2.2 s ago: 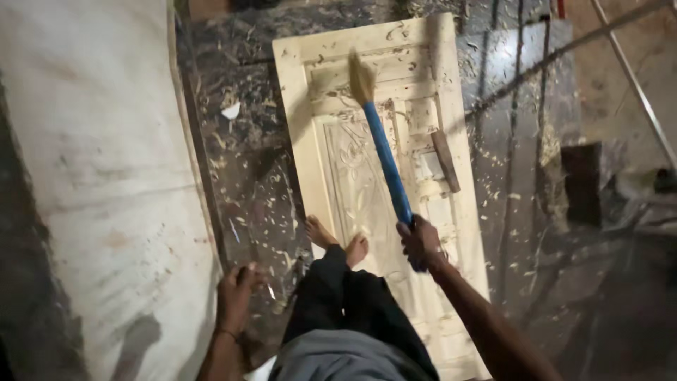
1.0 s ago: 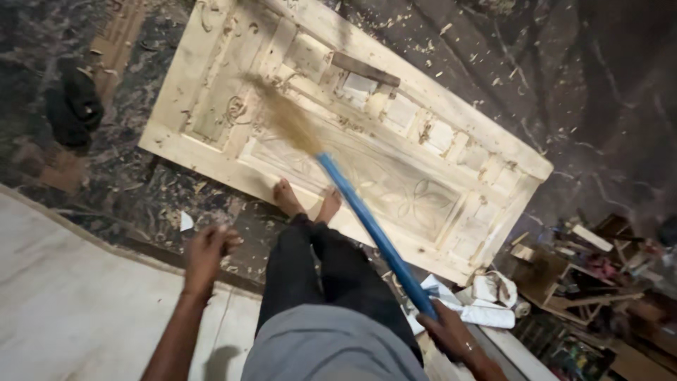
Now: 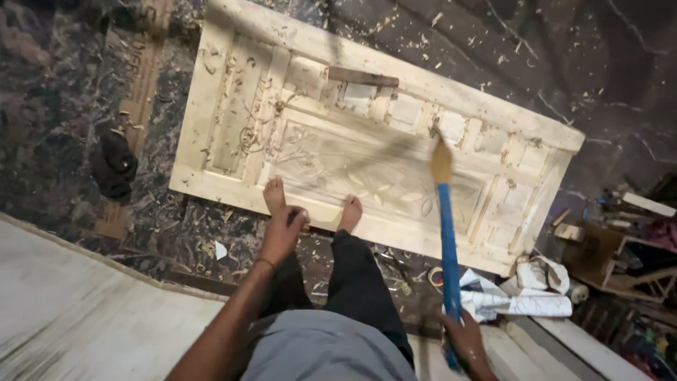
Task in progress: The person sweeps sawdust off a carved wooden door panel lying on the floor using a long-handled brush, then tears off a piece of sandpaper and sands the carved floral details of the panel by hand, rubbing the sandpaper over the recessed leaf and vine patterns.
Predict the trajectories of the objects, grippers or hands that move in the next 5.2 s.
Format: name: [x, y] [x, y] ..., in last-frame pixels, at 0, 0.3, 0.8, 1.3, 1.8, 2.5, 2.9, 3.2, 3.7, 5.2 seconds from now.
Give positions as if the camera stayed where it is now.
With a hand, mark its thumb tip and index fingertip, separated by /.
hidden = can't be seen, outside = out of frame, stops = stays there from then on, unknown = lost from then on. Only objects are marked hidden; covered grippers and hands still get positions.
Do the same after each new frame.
blue-handled grass broom: [447, 241] [323, 198] [361, 215] [392, 241] [301, 205] [288, 201] [308, 228] [322, 205] [332, 182] [369, 229]
left hand: [304, 212]/[305, 211] [279, 190]/[277, 190] [253, 199]/[254, 202] [249, 204]/[254, 209] [239, 212]/[242, 214] [239, 207]/[241, 211] [240, 210]/[240, 215] [242, 210]/[243, 217] [231, 227]/[234, 232] [238, 203]/[241, 208]
right hand: [439, 313]/[442, 313] [371, 282]/[374, 268] [349, 264]/[355, 267] [381, 327]/[391, 322] [365, 345]/[372, 317] [361, 333]/[371, 304] [373, 285]/[363, 251] [412, 242]/[398, 219] [419, 269]/[414, 229] [340, 263]/[341, 271]

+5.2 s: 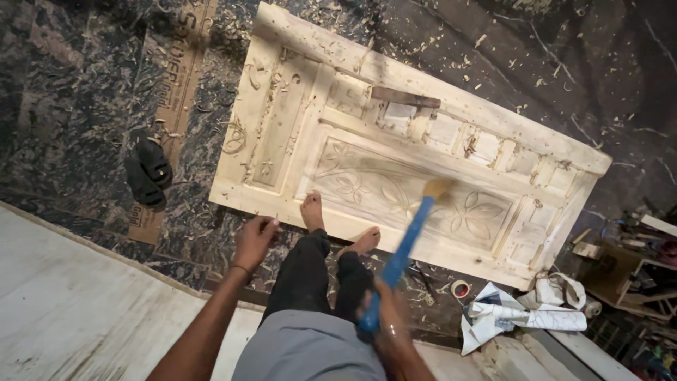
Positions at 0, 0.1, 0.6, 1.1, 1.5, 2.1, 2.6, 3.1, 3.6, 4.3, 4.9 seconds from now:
blue-handled grass broom: [405, 249] [371, 226] [358, 210] [430, 208] [328, 238] [379, 245] [450, 289] [354, 271] [463, 284] [342, 261] [513, 302]
left hand: [277, 218]/[278, 222] [287, 217]/[286, 220] [269, 218]/[270, 220] [272, 227]/[275, 230] [279, 219]/[280, 223] [300, 209]/[299, 210] [248, 217]/[247, 221] [268, 211]/[269, 213] [250, 213]/[249, 219] [280, 215]/[278, 215] [285, 225]/[283, 226]
right hand: [378, 281]/[377, 287] [367, 264]/[368, 267] [404, 287]/[406, 276] [420, 328]/[422, 322] [375, 313]/[378, 299] [378, 296]/[380, 298] [453, 337]/[449, 345] [376, 325]/[372, 333] [454, 320]/[448, 322] [394, 332]/[381, 311] [474, 304]/[467, 305]

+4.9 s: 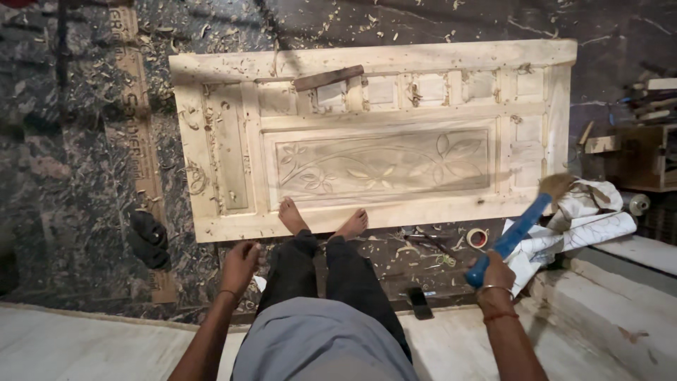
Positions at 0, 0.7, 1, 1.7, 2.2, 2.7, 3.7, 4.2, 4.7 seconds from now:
blue-handled grass broom: [518, 230] [242, 253] [324, 213] [352, 149] [382, 152] [427, 86] outside stops
left hand: [261, 241]/[263, 243] [211, 229]/[217, 229] [231, 224]/[236, 226] [322, 177]/[324, 179] [381, 151]/[378, 157] [350, 58]/[350, 70] [383, 35]/[380, 43] outside [436, 21]/[429, 28]
right hand: [486, 249]/[481, 253] [313, 294]/[307, 287] [366, 275]/[362, 266] [381, 217]/[374, 210] [391, 198]/[388, 196] [439, 132]/[439, 128] outside [500, 49]/[495, 48] [470, 88]/[467, 87]

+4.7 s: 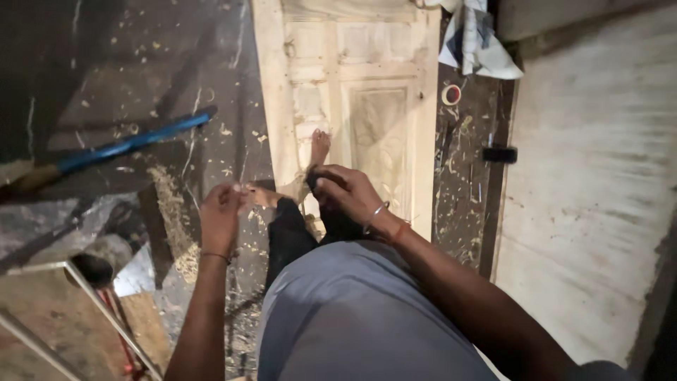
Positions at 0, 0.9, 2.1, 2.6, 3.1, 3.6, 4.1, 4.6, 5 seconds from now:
left hand: [236, 188]/[237, 186] [311, 108]/[308, 110] [382, 198]/[377, 196] [449, 187]/[443, 181] [417, 215]/[418, 215] [380, 218]/[386, 231] [380, 212]/[382, 230] [465, 223]/[467, 225] [450, 195]/[454, 195]
right hand: [323, 183]/[314, 175] [403, 169]/[399, 159] [398, 272]/[397, 265] [391, 224]/[388, 221] [379, 238]/[372, 242] [364, 238]/[360, 255] [363, 243]/[362, 259] [394, 252]/[394, 257] [413, 214]/[416, 216]

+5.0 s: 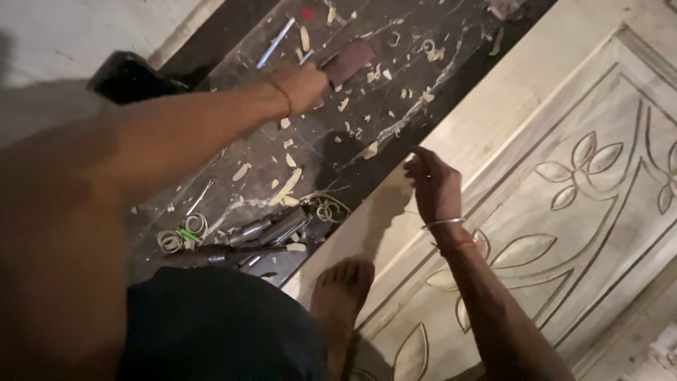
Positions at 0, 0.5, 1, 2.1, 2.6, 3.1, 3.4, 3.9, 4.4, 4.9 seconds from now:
maroon sandpaper piece: [349, 61] [349, 61] [349, 61] [457, 123] [485, 140] [485, 169] [466, 180] [424, 203] [445, 176] [449, 161]
left hand: [320, 105]/[313, 95] [321, 232]/[318, 214] [325, 200]/[327, 189] [435, 142]/[441, 128] [448, 153]/[454, 110] [451, 156]/[453, 147] [437, 168]/[437, 158] [412, 178]/[400, 178] [438, 139]/[439, 153] [439, 126]/[443, 137]
right hand: [416, 163]/[413, 149] [399, 172]/[398, 160] [397, 166]/[397, 157] [487, 124]/[484, 107] [482, 118]/[485, 107] [475, 144]/[470, 144] [449, 155]/[446, 159] [418, 190]/[423, 188] [446, 146]/[434, 154] [450, 128]/[436, 136]

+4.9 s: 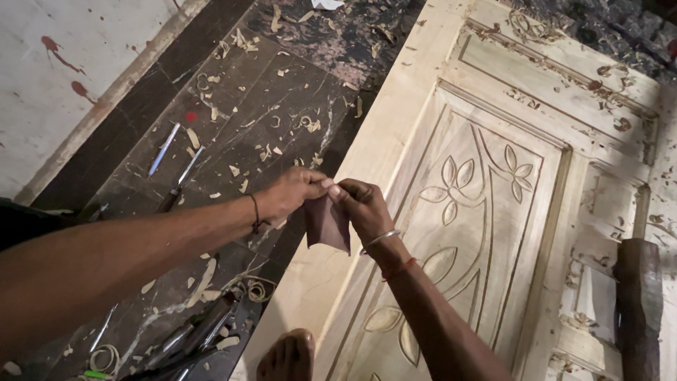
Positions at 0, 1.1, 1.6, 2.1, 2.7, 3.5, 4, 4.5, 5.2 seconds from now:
maroon sandpaper piece: [327, 220] [326, 222] [319, 222] [316, 205] [323, 193] [340, 178] [340, 175] [354, 178] [360, 177]
left hand: [330, 186]/[337, 194] [334, 183]/[332, 184] [328, 175]/[329, 189] [326, 162]/[324, 173] [337, 161]/[328, 165] [313, 143]/[311, 149] [332, 160]/[340, 161] [349, 162]/[355, 171] [348, 165]/[349, 163]
right hand: [332, 189]/[326, 196] [335, 203]/[331, 204] [328, 205]/[323, 210] [322, 187]/[322, 208] [329, 173]/[324, 194] [358, 172]/[346, 171] [355, 167]/[344, 173] [364, 167]/[358, 170] [354, 176]/[346, 174]

